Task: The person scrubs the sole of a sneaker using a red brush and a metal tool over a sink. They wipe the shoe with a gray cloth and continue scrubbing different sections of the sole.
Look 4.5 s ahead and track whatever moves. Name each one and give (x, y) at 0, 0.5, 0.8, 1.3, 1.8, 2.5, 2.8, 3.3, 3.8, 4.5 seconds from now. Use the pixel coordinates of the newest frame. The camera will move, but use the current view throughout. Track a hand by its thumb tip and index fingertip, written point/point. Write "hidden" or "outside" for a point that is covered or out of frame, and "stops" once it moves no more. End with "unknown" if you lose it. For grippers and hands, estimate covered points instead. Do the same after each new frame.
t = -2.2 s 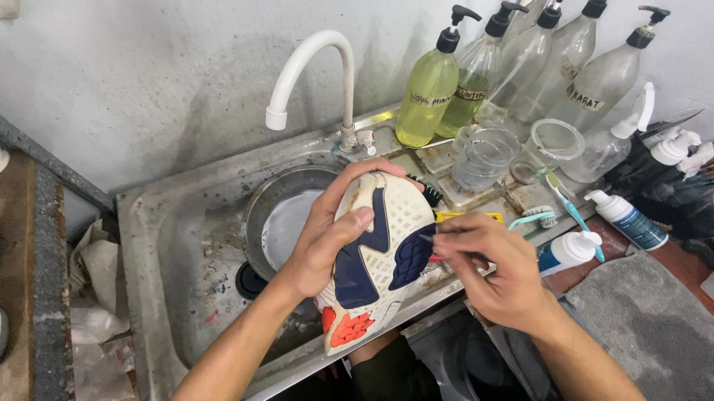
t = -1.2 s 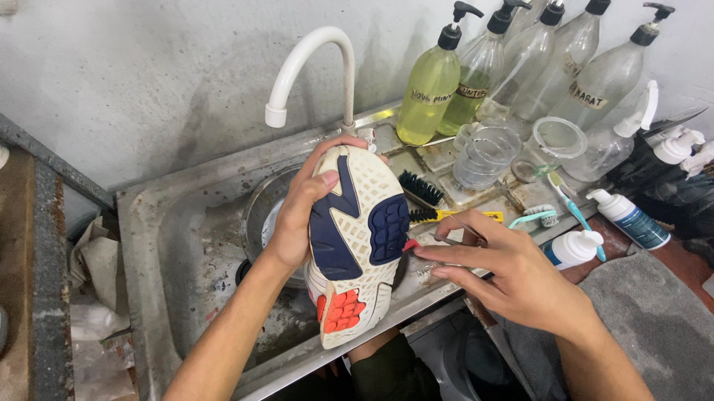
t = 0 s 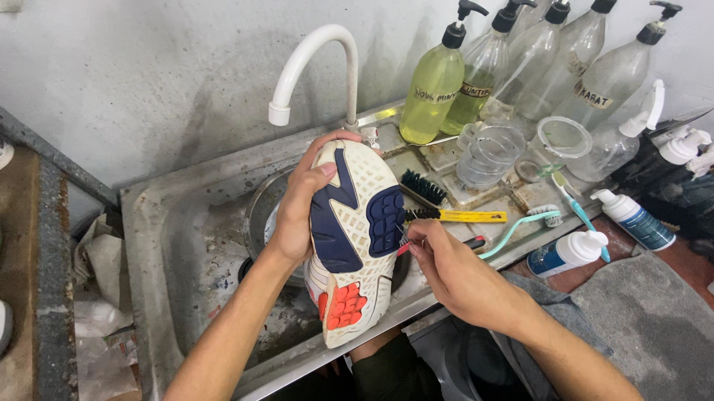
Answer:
metal tweezers: (408, 237) (402, 231) (437, 240) (410, 235) (405, 233) (423, 226) (441, 213) (434, 221) (407, 241) (404, 239)
left hand: (337, 172)/(363, 135) (333, 172)/(358, 135) (322, 166)/(350, 136) (323, 167)/(352, 138) (332, 178)/(356, 147) (320, 166)/(350, 138) (320, 167)/(350, 137) (317, 169)/(344, 138) (332, 179)/(357, 144) (335, 176)/(360, 139)
right hand: (419, 255)/(408, 241) (409, 249)/(406, 239) (432, 241)/(427, 229) (416, 250)/(401, 232) (412, 257)/(406, 242) (428, 241)/(417, 214) (439, 237)/(403, 219) (436, 232)/(428, 208) (412, 252)/(401, 244) (410, 256)/(412, 259)

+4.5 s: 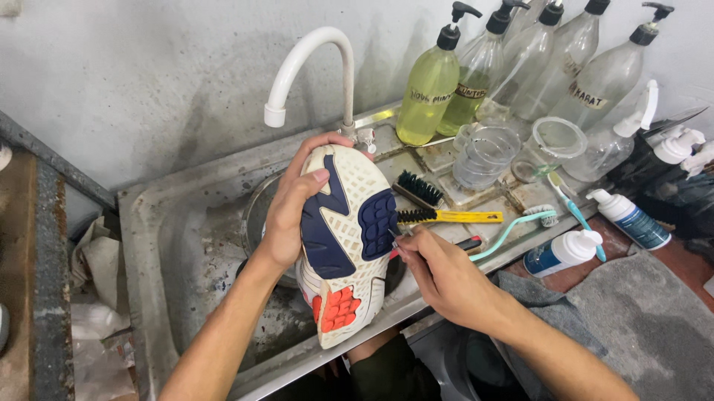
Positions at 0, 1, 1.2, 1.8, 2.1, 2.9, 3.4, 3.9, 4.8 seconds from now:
metal tweezers: (399, 239) (406, 240) (402, 238) (403, 237) (405, 235) (415, 224) (408, 237) (406, 238) (429, 233)
left hand: (328, 178)/(354, 141) (327, 181)/(354, 147) (326, 176)/(352, 143) (331, 184)/(350, 155) (326, 180)/(348, 151) (322, 175)/(347, 140) (318, 173)/(345, 140) (325, 177)/(348, 143) (329, 181)/(354, 145)
right hand: (405, 256)/(407, 260) (412, 250)/(411, 246) (407, 253)/(404, 248) (407, 258)/(409, 254) (409, 251)/(413, 246) (422, 236)/(409, 216) (407, 248)/(393, 229) (410, 249)/(408, 204) (419, 248)/(409, 220)

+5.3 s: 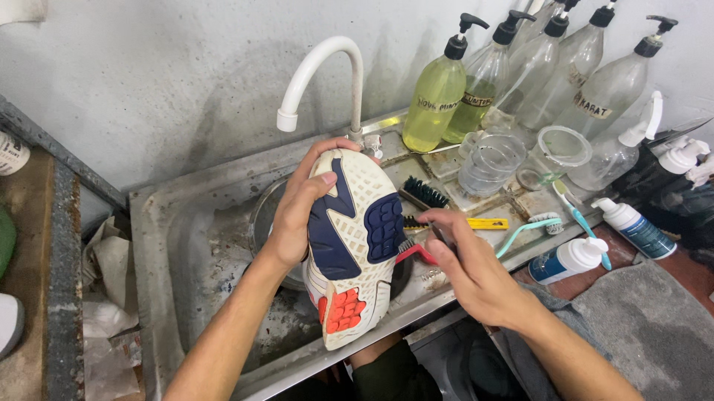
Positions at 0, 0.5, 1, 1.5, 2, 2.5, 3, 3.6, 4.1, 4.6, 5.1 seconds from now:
white sneaker with navy and orange sole: (351, 245) (349, 242) (351, 244) (353, 249) (246, 313) (188, 351) (194, 356) (215, 326) (244, 306) (231, 303) (236, 306)
metal tweezers: (438, 236) (418, 249) (431, 248) (546, 305) hidden hidden hidden (639, 269) (368, 261) (328, 265) (328, 271)
gray cloth: (556, 329) (556, 329) (556, 329) (553, 355) (502, 331) outside outside outside stops
left hand: (335, 181)/(362, 147) (331, 178)/(361, 145) (337, 180)/(363, 147) (338, 184)/(359, 158) (193, 242)/(219, 206) (108, 294)/(141, 247) (127, 289)/(162, 234) (142, 260)/(188, 223) (189, 237)/(234, 206) (170, 243)/(217, 209) (177, 247)/(223, 210)
right hand: (440, 244)/(422, 221) (418, 257)/(409, 226) (424, 256)/(419, 249) (544, 365)/(528, 292) (544, 301)/(523, 279) (291, 329)/(286, 312) (304, 318)/(301, 299) (607, 312)/(627, 257) (372, 301)/(360, 282) (329, 291)/(322, 280) (332, 296)/(321, 285)

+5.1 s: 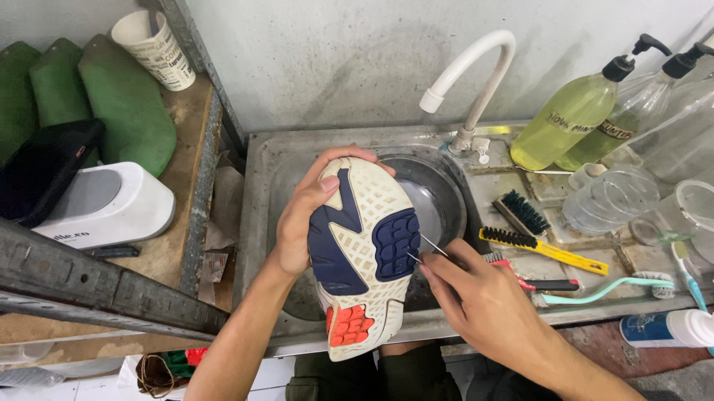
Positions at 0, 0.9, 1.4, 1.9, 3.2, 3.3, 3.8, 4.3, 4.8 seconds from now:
white sneaker with navy and orange sole: (364, 254) (364, 260) (359, 263) (356, 261) (362, 263) (361, 265) (356, 265) (356, 264) (349, 263)
metal tweezers: (432, 253) (426, 247) (419, 244) (426, 246) (424, 244) (422, 244) (451, 221) (464, 222) (465, 218)
left hand: (336, 186)/(371, 166) (342, 191)/(372, 170) (334, 196)/(364, 172) (323, 191)/(353, 168) (338, 197)/(359, 169) (340, 202)/(357, 173) (328, 198)/(352, 164) (320, 199)/(350, 166) (307, 198)/(341, 168)
right hand: (430, 277)/(421, 264) (426, 269)/(419, 251) (418, 264)/(408, 255) (422, 266)/(413, 256) (425, 268)/(416, 261) (424, 267)/(416, 266) (455, 236)/(443, 223) (463, 231)/(448, 199) (434, 265)/(431, 242)

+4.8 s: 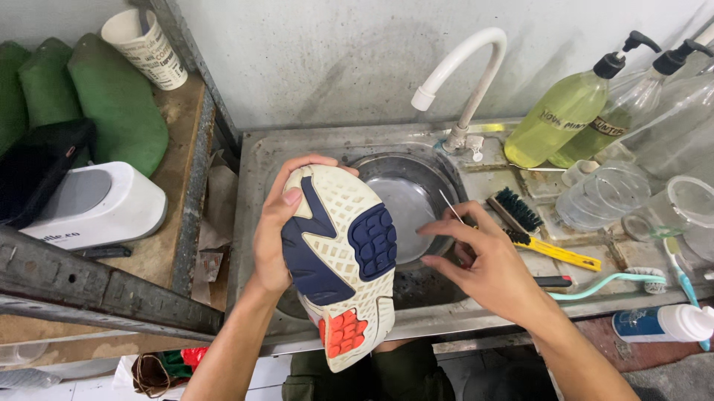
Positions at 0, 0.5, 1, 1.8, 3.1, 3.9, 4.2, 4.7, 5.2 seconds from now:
white sneaker with navy and orange sole: (340, 262) (335, 238) (340, 239) (350, 230) (325, 224) (330, 225) stops
metal tweezers: (456, 216) (458, 222) (519, 182) (560, 219) stops
red brush with black grip: (538, 281) (538, 281) (538, 281) (510, 274) (384, 172) (301, 160) (260, 142) (233, 169) (344, 148)
left hand: (297, 196)/(332, 166) (299, 166)/(346, 153) (319, 165)/(371, 159) (333, 163)/(377, 156) (309, 127)/(339, 126) (316, 139)/(354, 130) (326, 146)/(355, 135) (326, 146)/(354, 134) (326, 152)/(357, 139)
right hand: (427, 262)/(423, 240) (444, 264)/(461, 275) (498, 210)/(495, 207) (504, 288)/(514, 265) (437, 181)/(429, 166) (403, 143)/(404, 138) (387, 156)/(387, 164) (386, 188)/(388, 196) (419, 145)/(426, 157)

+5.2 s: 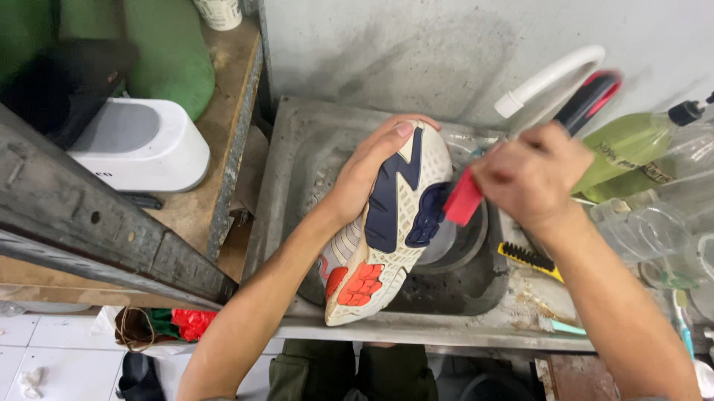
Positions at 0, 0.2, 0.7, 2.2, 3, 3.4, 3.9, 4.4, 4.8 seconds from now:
white sneaker with navy and orange sole: (387, 225) (384, 224) (387, 226) (366, 222) (367, 222) (361, 222) (358, 227) (357, 229) (377, 234)
red brush with black grip: (524, 156) (486, 194) (507, 177) (466, 192) (452, 204) (452, 203) (457, 211) (445, 208) (477, 197)
left hand: (407, 141)/(437, 133) (402, 134)/(428, 126) (403, 137)/(433, 128) (371, 121)/(391, 117) (372, 122)/(390, 117) (361, 118)/(379, 113) (352, 123)/(370, 117) (346, 129)/(364, 115) (376, 137)/(394, 121)
right hand: (490, 152)/(495, 167) (456, 214)/(455, 218) (474, 200)/(477, 197) (449, 189)/(451, 190) (434, 202)/(436, 206) (436, 203)/(441, 206) (440, 208)/(446, 214) (426, 211)/(434, 210) (458, 197)/(462, 196)

